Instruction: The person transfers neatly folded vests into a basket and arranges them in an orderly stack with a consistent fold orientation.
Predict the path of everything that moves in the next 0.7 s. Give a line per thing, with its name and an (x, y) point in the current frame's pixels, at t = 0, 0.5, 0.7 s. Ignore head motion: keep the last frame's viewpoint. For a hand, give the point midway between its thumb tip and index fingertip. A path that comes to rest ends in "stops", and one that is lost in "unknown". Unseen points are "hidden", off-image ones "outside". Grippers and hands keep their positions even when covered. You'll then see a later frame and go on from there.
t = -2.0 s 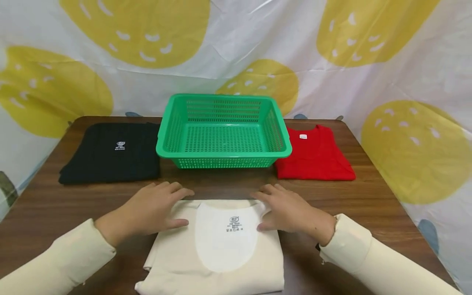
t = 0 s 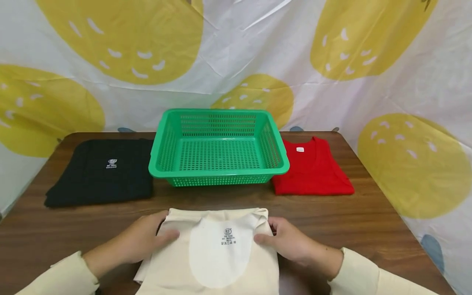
folded cream vest: (213, 256) (216, 256) (219, 248)
left hand: (181, 220) (184, 233) (188, 224)

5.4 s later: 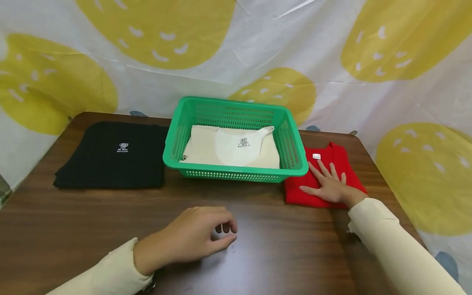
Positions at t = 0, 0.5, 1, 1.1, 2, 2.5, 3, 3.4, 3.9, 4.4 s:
folded red vest: (324, 176) (326, 193) (324, 211) (323, 216) (274, 245) (243, 241) (237, 240) stops
left hand: (231, 229) (231, 226) (229, 226) (228, 226) (213, 227) (198, 215) (193, 208) stops
right hand: (296, 173) (299, 188) (296, 203) (295, 209) (253, 238) (226, 235) (238, 221) (267, 200) (267, 203) (262, 209)

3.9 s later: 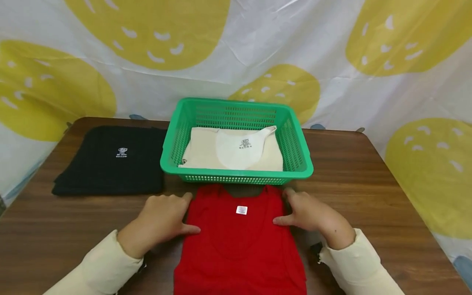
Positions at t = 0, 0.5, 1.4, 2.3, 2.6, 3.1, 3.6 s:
folded red vest: (240, 243) (239, 244) (238, 246) (237, 247) (237, 247) (235, 245) (241, 222)
left hand: (194, 213) (195, 216) (207, 217) (215, 216) (209, 222) (209, 219) (205, 188)
right hand: (271, 207) (266, 213) (257, 229) (258, 233) (259, 231) (256, 223) (271, 200)

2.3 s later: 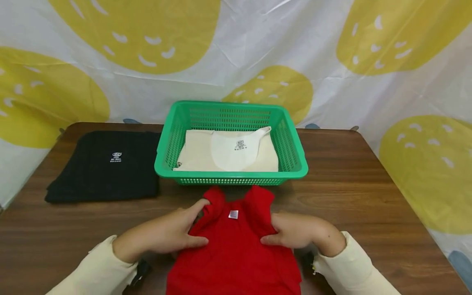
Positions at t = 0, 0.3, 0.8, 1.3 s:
folded red vest: (234, 249) (234, 249) (232, 247) (237, 224)
left hand: (211, 219) (205, 224) (205, 221) (200, 191)
right hand: (255, 234) (256, 232) (252, 224) (267, 201)

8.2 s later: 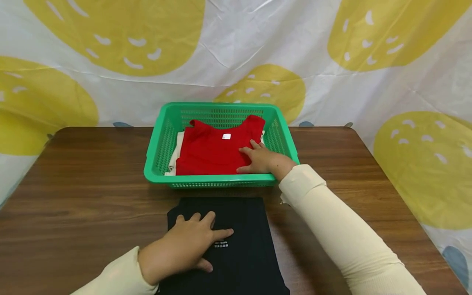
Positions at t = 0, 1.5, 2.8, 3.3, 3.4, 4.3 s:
left hand: (220, 247) (201, 216) (192, 222) (197, 227) (191, 233) (197, 239)
right hand: (235, 159) (242, 219) (246, 220) (254, 240) (255, 241) (244, 229)

